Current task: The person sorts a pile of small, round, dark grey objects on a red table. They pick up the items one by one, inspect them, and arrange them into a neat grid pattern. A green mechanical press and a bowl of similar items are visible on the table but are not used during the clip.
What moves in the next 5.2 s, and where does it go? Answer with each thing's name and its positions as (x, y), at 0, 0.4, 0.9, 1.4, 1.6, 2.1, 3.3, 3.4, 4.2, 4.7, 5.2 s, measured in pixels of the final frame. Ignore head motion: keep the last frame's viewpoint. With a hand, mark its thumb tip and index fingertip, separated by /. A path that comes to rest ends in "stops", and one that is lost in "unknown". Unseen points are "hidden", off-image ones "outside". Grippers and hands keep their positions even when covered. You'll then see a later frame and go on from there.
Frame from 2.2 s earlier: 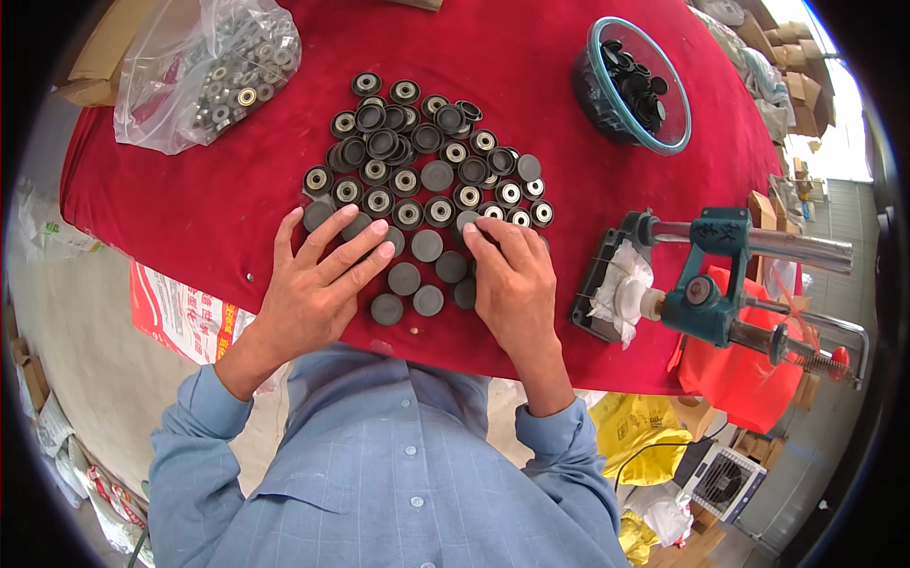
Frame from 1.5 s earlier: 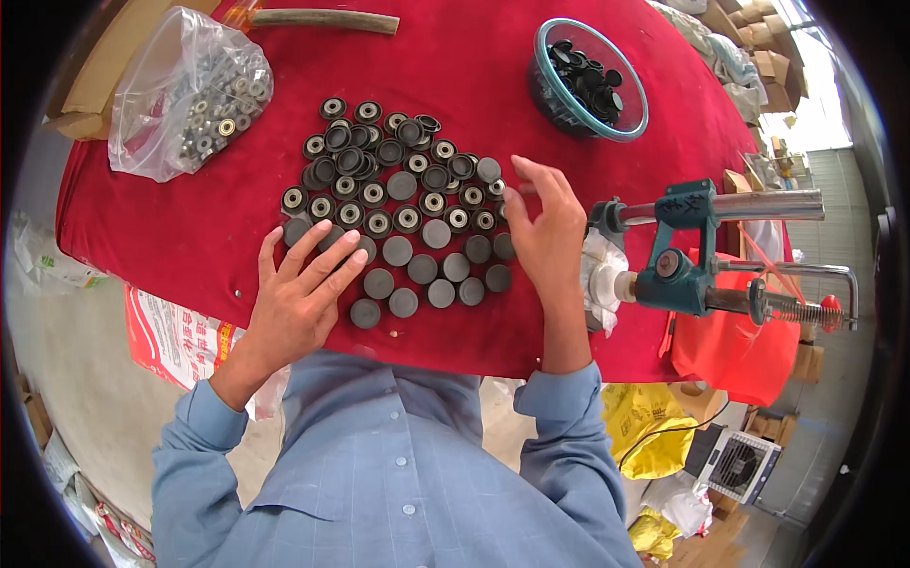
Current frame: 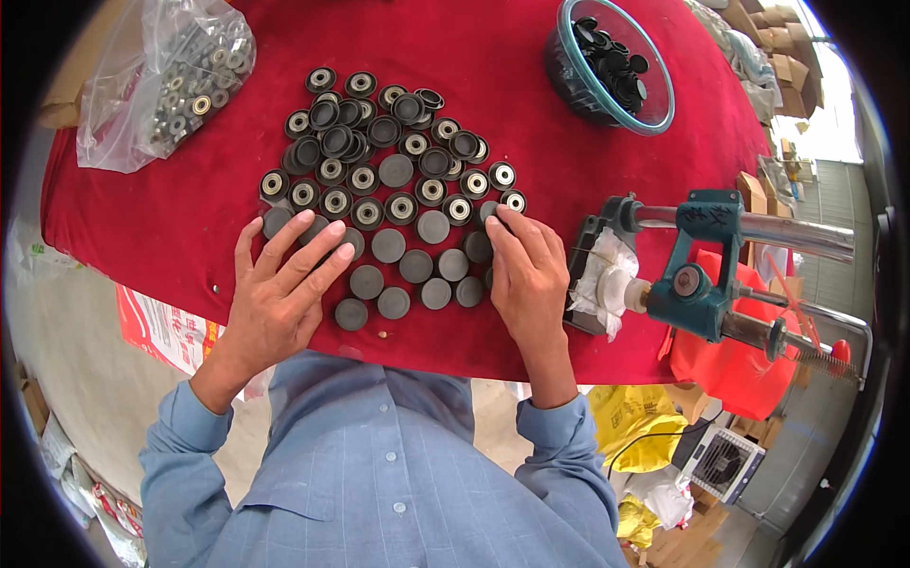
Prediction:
dark grey round cap: (464, 145) (464, 145) (475, 143) (525, 197) (528, 196) (515, 201) hidden hidden hidden (516, 207) (516, 207)
dark grey round cap: (434, 162) (434, 162) (434, 162) (434, 162) (434, 162) (434, 162) (434, 162) (434, 162) (462, 195) (458, 208) (462, 207)
right hand: (497, 245)/(493, 220) (494, 248)/(490, 223) (468, 149)/(480, 132) (528, 208)/(536, 187) (529, 210)/(536, 192) (519, 216)/(522, 200) (467, 189)/(477, 165) (438, 172)/(453, 149) (468, 209)/(470, 198) (471, 238)/(463, 219) (462, 245)/(461, 221)

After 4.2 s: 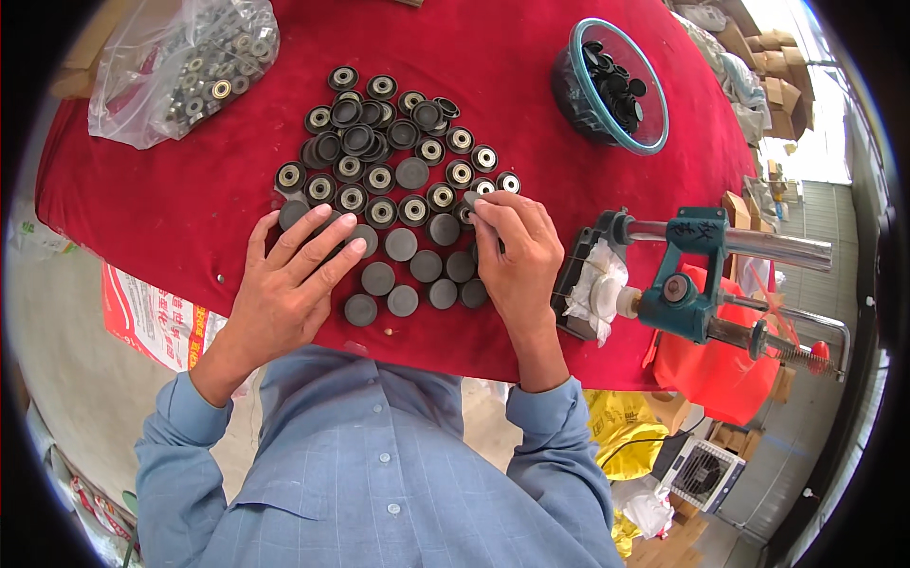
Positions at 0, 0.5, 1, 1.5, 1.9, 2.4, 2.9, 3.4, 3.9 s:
dark grey round cap: (357, 139) (357, 139) (357, 139) (357, 139) (357, 139) (357, 139) (362, 139) (407, 187) (387, 208)
dark grey round cap: (327, 146) (327, 146) (327, 146) (327, 146) (327, 146) (327, 146) (320, 152) (314, 157) (263, 193)
right hand: (475, 215)/(478, 204) (475, 243)/(469, 224) (465, 249)/(466, 226) (435, 198)/(442, 163) (413, 191)/(419, 163) (428, 217)/(427, 177) (355, 148)/(380, 124) (407, 196)/(411, 172) (390, 222)/(390, 198)

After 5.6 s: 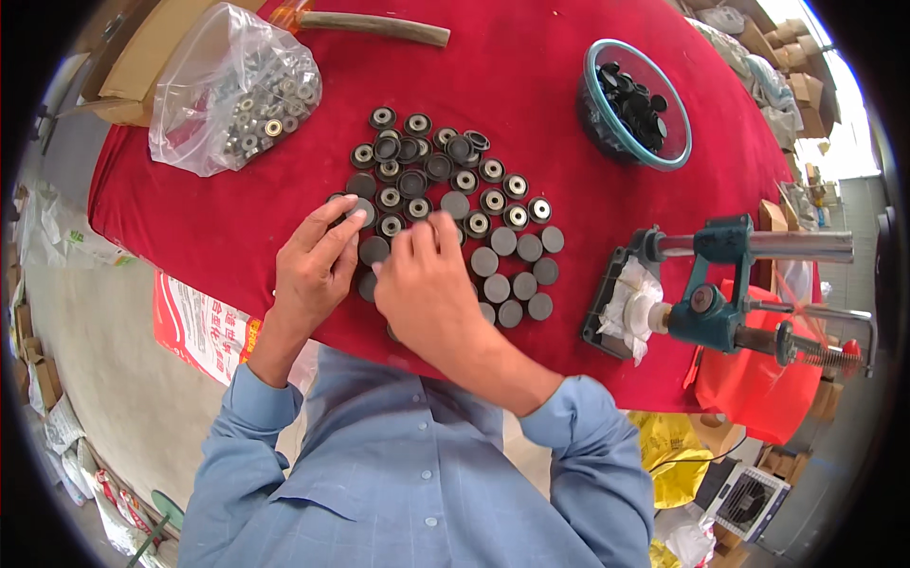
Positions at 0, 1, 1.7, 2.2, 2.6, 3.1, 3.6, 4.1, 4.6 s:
dark grey round cap: (438, 166) (438, 166) (438, 166) (438, 166) (438, 166) (438, 166) (438, 166) (443, 176) (422, 209)
dark grey round cap: (412, 183) (412, 183) (411, 183) (411, 200) (404, 214) (396, 225) stops
left hand: (350, 235)/(360, 212) (359, 242)/(370, 214) (357, 251)/(369, 216) (362, 257)/(371, 223) (352, 217)/(359, 188) (363, 199)/(372, 170) (354, 200)/(361, 178) (342, 197)/(352, 175) (346, 208)/(358, 184)
right hand: (384, 285)/(406, 255) (408, 304)/(422, 257) (416, 195)/(417, 165) (410, 209)/(413, 188) (414, 221)/(406, 204) (411, 263)/(399, 229) (428, 241)/(418, 206) (437, 185)/(444, 160) (430, 218)/(425, 206)

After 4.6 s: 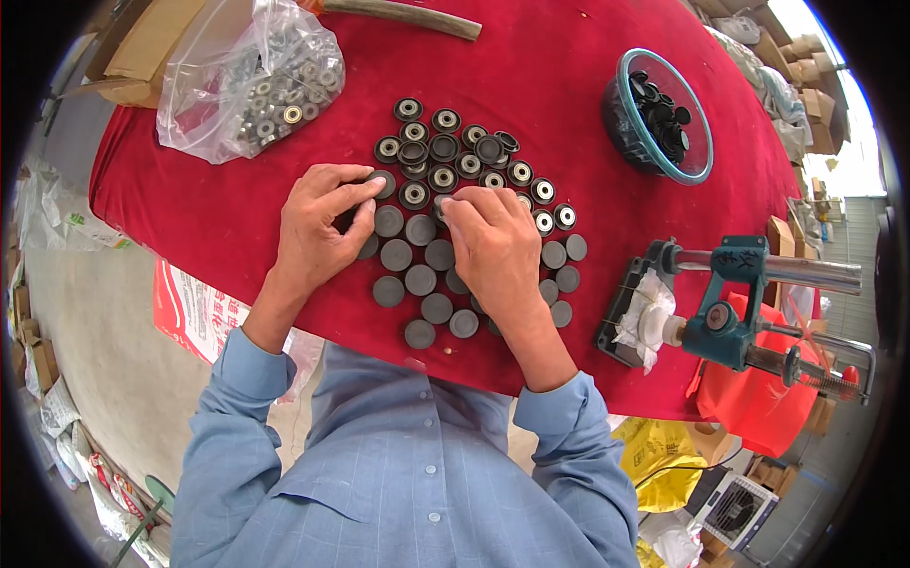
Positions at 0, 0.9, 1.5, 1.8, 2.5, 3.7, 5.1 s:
dark grey round cap: (412, 152) (397, 158) (348, 195) (352, 196) (346, 194) (347, 198) hidden
dark grey round cap: (488, 148) (488, 148) (504, 163) (504, 229) (480, 233) (479, 242) (479, 242)
dark grey round cap: (506, 142) (506, 142) (506, 142) (506, 142) (506, 142) (500, 135) (502, 226)
dark grey round cap: (444, 148) (444, 148) (444, 148) (444, 148) (444, 148) (444, 148) (404, 187)
left hand: (363, 204)/(378, 179) (401, 168)/(401, 138) (348, 213)/(358, 193) (345, 215)/(355, 195) (346, 216)/(356, 194) (439, 240)/(473, 215) (394, 201)/(406, 180)
right hand: (452, 218)/(448, 206) (469, 209)/(467, 183) (492, 168)/(501, 150) (503, 233)/(510, 216) (487, 250)/(483, 233) (497, 141)/(504, 125) (505, 258)/(501, 233)

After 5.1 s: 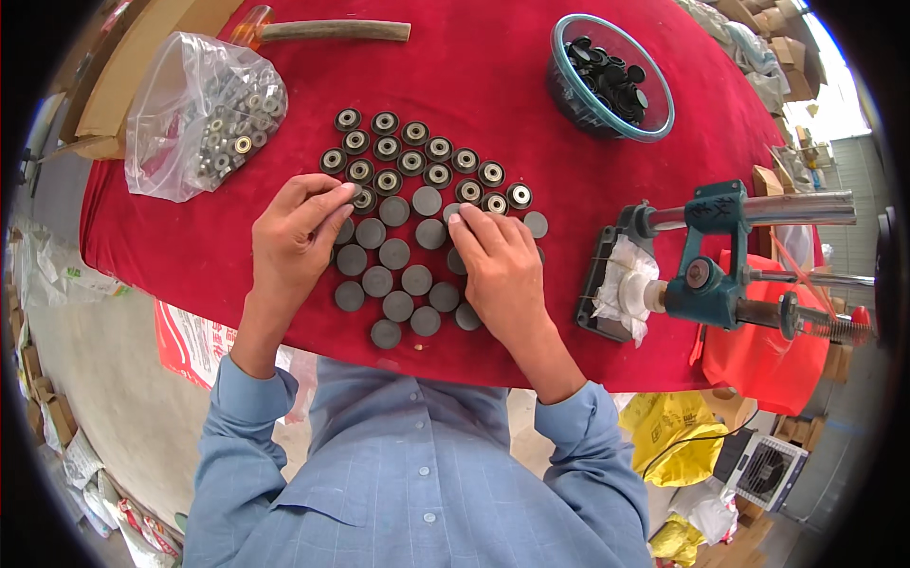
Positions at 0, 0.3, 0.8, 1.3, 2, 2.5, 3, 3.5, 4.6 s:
dark grey round cap: (350, 193) (364, 198) (363, 196) (364, 196) (364, 205) stops
handful of black caps: hidden hidden hidden hidden hidden hidden (586, 69) (605, 37) hidden
left hand: (346, 208)/(352, 186) (355, 218)/(366, 195) (355, 223)/(360, 200) (359, 228)/(365, 201) (359, 233)/(365, 202) (300, 180)/(296, 149) (357, 148)/(356, 108) (342, 139)/(348, 106) (355, 154)/(356, 120)
right hand: (467, 247)/(458, 223) (464, 250)/(456, 221) (457, 231)/(443, 201) (425, 230)/(420, 192) (614, 75)/(638, 66) (556, 83)/(582, 57) (560, 87)/(579, 69) (579, 39)/(599, 32) (503, 149)/(502, 128)

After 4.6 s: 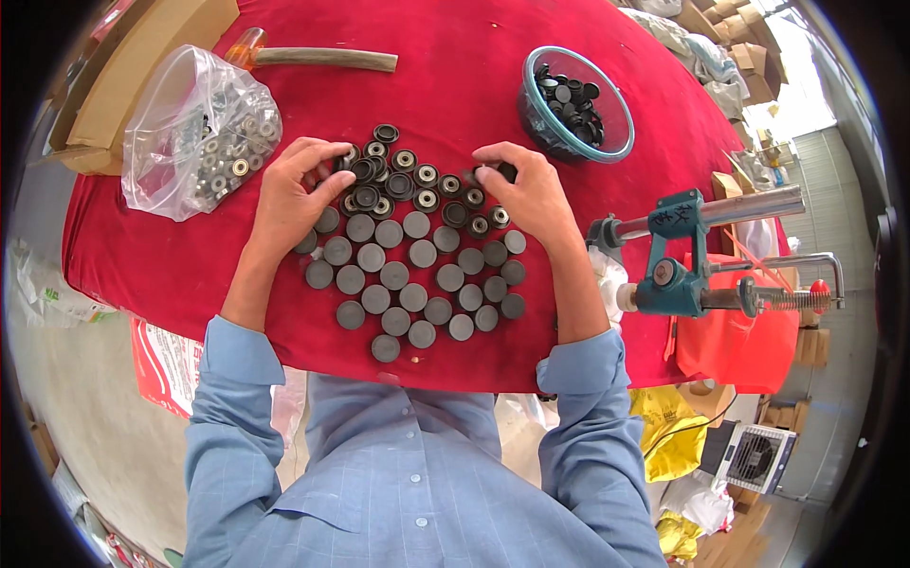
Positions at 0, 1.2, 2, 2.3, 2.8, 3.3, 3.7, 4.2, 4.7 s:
dark grey round cap: (346, 159) (326, 186) (325, 194) (326, 194) hidden hidden hidden hidden hidden
dark grey round cap: (502, 172) (519, 209) (495, 213) stops
dark grey round cap: (400, 185) (400, 185) (400, 185) (400, 185) (400, 185) (403, 185) (483, 174) (476, 219) (476, 230)
left hand: (347, 180)/(348, 147) (318, 205)/(325, 182) (328, 241)/(324, 189) (332, 240)/(326, 191) (355, 202)/(372, 183) (356, 212)/(360, 190) (363, 205)/(370, 181) (362, 210)/(368, 196) (359, 212)/(366, 195)
right hand: (483, 174)/(481, 154) (514, 209)/(523, 194) (503, 226)/(500, 214) (504, 252)/(499, 221) (510, 242)/(507, 206) (399, 191)/(408, 171) (484, 184)/(491, 163) (477, 232)/(475, 218) (478, 256)/(473, 232)

